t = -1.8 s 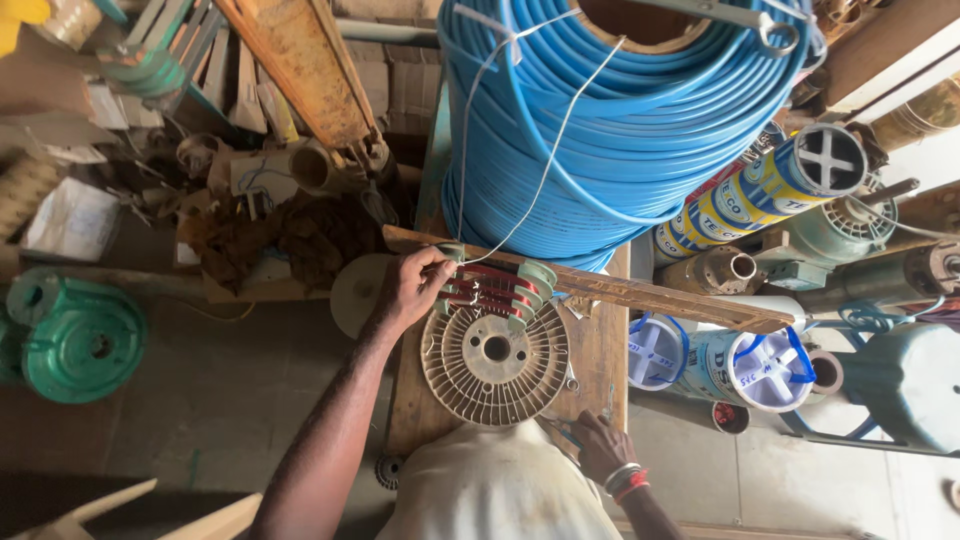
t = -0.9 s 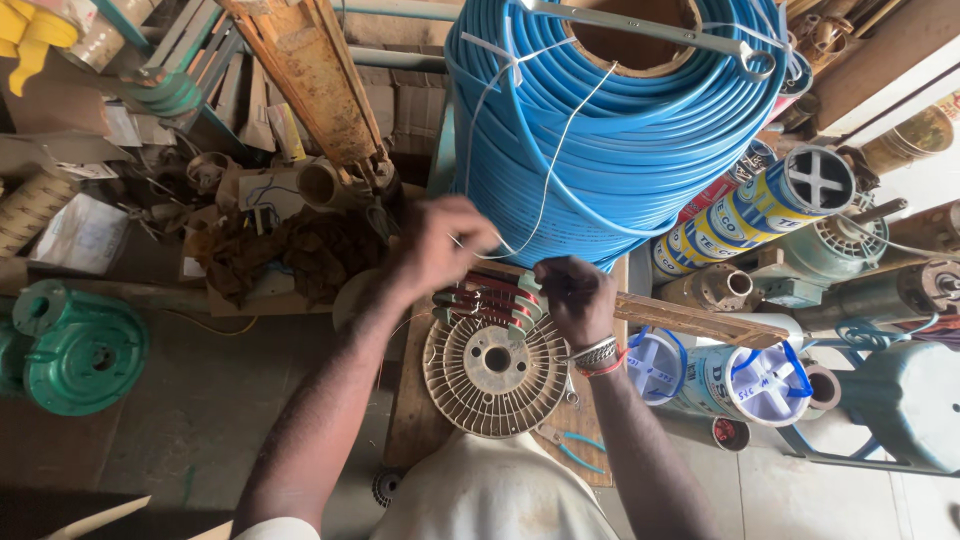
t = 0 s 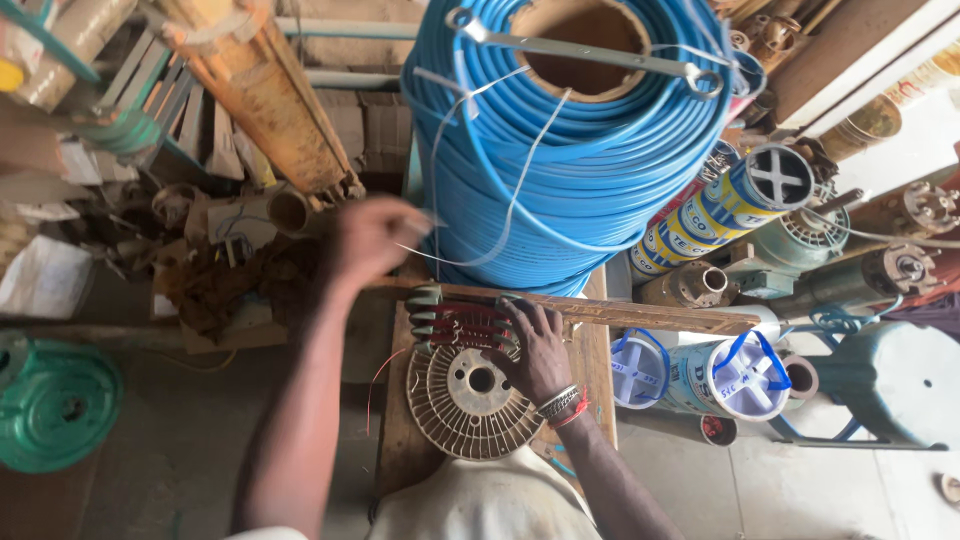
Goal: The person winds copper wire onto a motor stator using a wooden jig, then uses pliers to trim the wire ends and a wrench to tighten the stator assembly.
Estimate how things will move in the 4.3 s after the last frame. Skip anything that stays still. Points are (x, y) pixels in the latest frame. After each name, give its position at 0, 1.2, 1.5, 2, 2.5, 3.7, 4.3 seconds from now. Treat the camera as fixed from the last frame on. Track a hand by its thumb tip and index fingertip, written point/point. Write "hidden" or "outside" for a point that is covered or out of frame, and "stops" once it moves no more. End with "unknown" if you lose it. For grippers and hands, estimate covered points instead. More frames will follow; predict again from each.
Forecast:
thin white tie wire: (519, 187) (524, 174) (533, 176) (545, 177) (546, 181) (535, 189) (537, 187)
left hand: (417, 221)/(418, 217) (471, 315)/(485, 310) (477, 319)/(485, 311) (477, 303)/(496, 303) (461, 300)/(467, 292) (463, 320)/(453, 312) (478, 329)/(460, 300)
right hand: (487, 356)/(505, 298) (485, 365)/(500, 310) (487, 364)/(502, 309) (488, 331)/(490, 316) (489, 316)/(492, 312) (466, 334)/(457, 306) (487, 303)/(483, 303)

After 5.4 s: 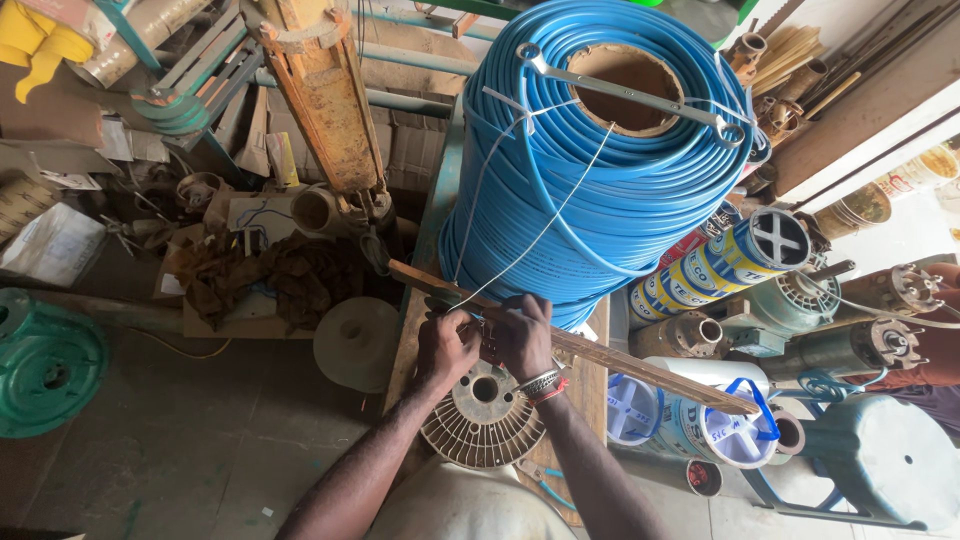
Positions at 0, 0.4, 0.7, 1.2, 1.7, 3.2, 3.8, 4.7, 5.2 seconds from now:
blue-handled pliers: (547, 478) (547, 478) (547, 478) (547, 478) (547, 478) (558, 480) (524, 408) (475, 342) (575, 497)
left hand: (476, 328)/(470, 323) (475, 338)/(469, 323) (473, 336)/(472, 318) (478, 340)/(464, 312) (469, 334)/(464, 321) (474, 306)/(455, 310) (465, 303)/(461, 301) (465, 280)/(461, 283) (463, 273)/(464, 274)
right hand: (496, 323)/(491, 314) (483, 342)/(485, 318) (483, 348)/(490, 326) (495, 319)/(496, 318) (500, 319)/(501, 302) (582, 519)/(576, 519) (518, 445)/(503, 426) (475, 385)/(466, 363) (588, 524)/(578, 525)

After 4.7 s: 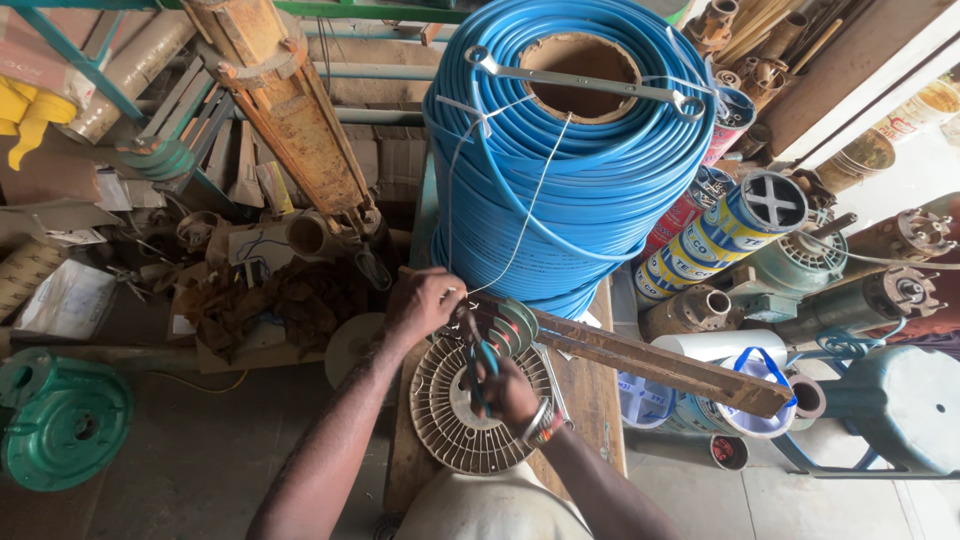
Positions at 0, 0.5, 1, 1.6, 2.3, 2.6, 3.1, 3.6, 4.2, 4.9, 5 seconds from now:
wooden winding jig with green formers and copper coils: (486, 315) (482, 321) (482, 321) (468, 343) (390, 342) (383, 287) (426, 324) (427, 332) (463, 365) (476, 337) (474, 331)
blue-handled pliers: (478, 348) (603, 488) (573, 464) stops
thin white tie wire: (530, 212) (515, 209) (528, 220) (526, 235) stops
short thin spacer rod: hidden hidden hidden hidden (394, 349) (394, 349) (463, 338) (466, 350) (519, 377) (510, 359) (513, 354)
left hand: (463, 287)/(459, 290) (449, 283)/(451, 285) (392, 250)/(359, 228) (383, 291)/(354, 267) (344, 393)/(331, 316) (358, 315)/(344, 242) (414, 367)/(392, 264) (417, 372)/(395, 281) (461, 409)/(449, 300) (481, 344)/(484, 296) (475, 338)/(474, 289)
right hand: (485, 389)/(474, 369) (621, 513)/(610, 516) (574, 463)/(581, 442) (612, 394)/(621, 370) (509, 462)/(516, 400) (507, 435)/(483, 366) (461, 377)/(453, 281) (475, 389)/(499, 321) (523, 418)/(511, 324) (539, 383)/(524, 375) (529, 383)/(519, 372)

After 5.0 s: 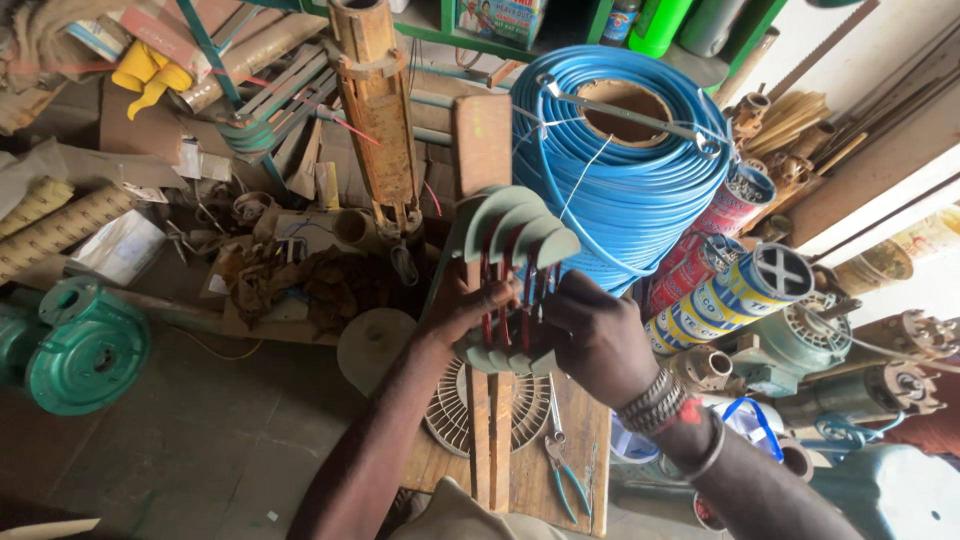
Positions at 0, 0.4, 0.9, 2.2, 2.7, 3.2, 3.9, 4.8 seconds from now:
wooden winding jig with green formers and copper coils: (507, 291) (505, 288) (506, 282) (500, 295) (455, 315) (436, 310) (470, 316) (431, 313)
short thin spacer rod: (540, 300) (537, 283) (537, 283) hidden (522, 307) (567, 380) hidden hidden
left hand: (509, 290)/(513, 260) (498, 289)/(508, 241) (498, 279)/(507, 232) (485, 284)/(482, 252) (427, 296)/(447, 294) (409, 279)/(458, 270) (454, 299)/(446, 301) (388, 354)/(413, 316)
right hand: (549, 329)/(543, 314) (541, 308)/(555, 299) (551, 308)/(537, 284) (500, 324)/(518, 294) (532, 327)/(539, 312) (560, 395)/(558, 388) (509, 274)/(510, 266) (531, 445)/(543, 435)

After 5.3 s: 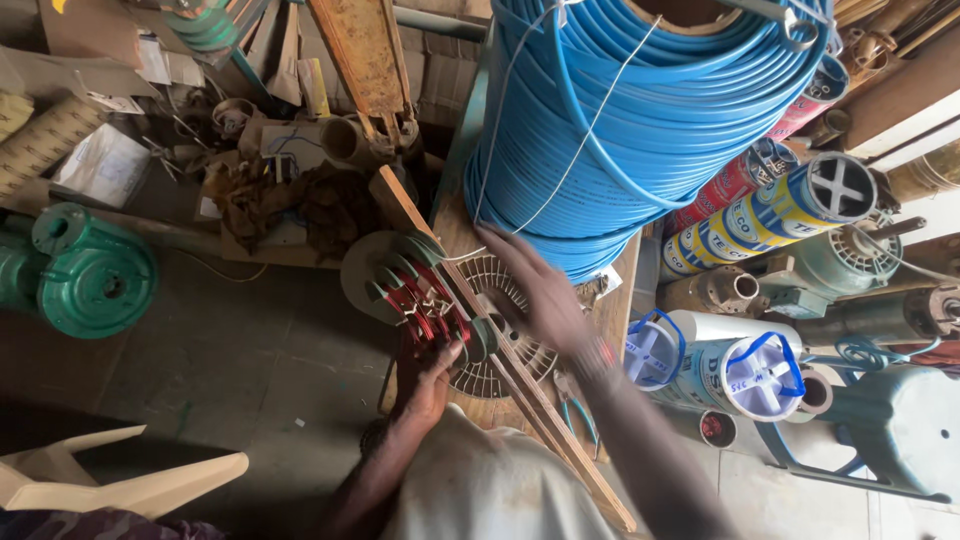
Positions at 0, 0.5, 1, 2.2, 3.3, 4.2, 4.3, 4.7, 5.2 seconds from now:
wooden winding jig with green formers and copper coils: (438, 300) (371, 332) (401, 333) (416, 329) (452, 309) (455, 314) (466, 317) (458, 324) (438, 319)
small steel wrench: (573, 341) (573, 341) (573, 341) (589, 321) (524, 344) (541, 371) (543, 357) (554, 394) (525, 358)
left hand: (456, 348)/(424, 304) (390, 379)/(376, 340) (419, 391)/(415, 339) (422, 386)/(424, 332) (468, 361)/(449, 306) (453, 372)/(448, 319) (459, 379)/(461, 323) (461, 387)/(466, 320) (435, 364)/(449, 325)
right hand: (499, 297)/(500, 249) (512, 274)/(475, 240) (553, 310)/(559, 306) (595, 324)/(587, 323) (555, 365)/(556, 353) (543, 398)/(532, 386) (539, 383)/(524, 362) (552, 278)/(537, 263) (523, 363)/(517, 352)

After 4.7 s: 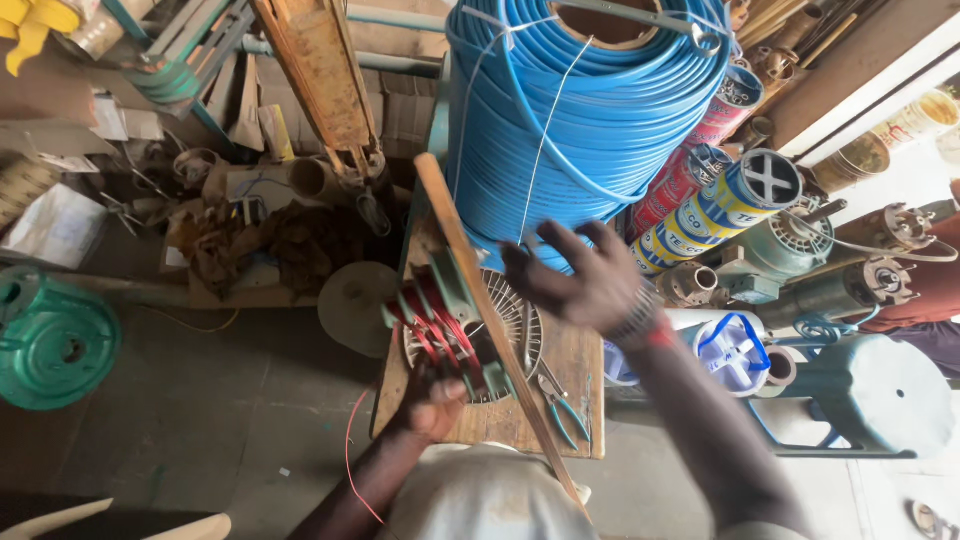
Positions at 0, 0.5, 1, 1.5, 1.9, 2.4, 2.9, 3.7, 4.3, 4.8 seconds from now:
wooden winding jig with green formers and copper coils: (447, 330) (427, 330) (426, 330) (434, 328) (434, 326) (440, 319) (441, 325) (455, 309) (472, 294) (476, 298)
small steel wrench: (546, 375) (514, 359) (564, 323) (539, 305) stops
left hand: (457, 388)/(454, 326) (428, 371)/(438, 336) (436, 377)/(431, 338) (444, 367)/(442, 334) (443, 364)/(437, 327) (442, 349)/(454, 323) (440, 351)/(447, 331) (474, 335)/(464, 322) (454, 348)/(451, 332) (451, 324)/(449, 310)
right hand: (531, 271)/(516, 256) (512, 367)/(505, 357) (563, 341)/(576, 348) (507, 330)/(503, 333) (494, 337)/(488, 333) (493, 333)/(488, 327) (497, 328)/(491, 326) (504, 358)/(513, 341) (502, 343)/(515, 321) (504, 362)/(512, 327)

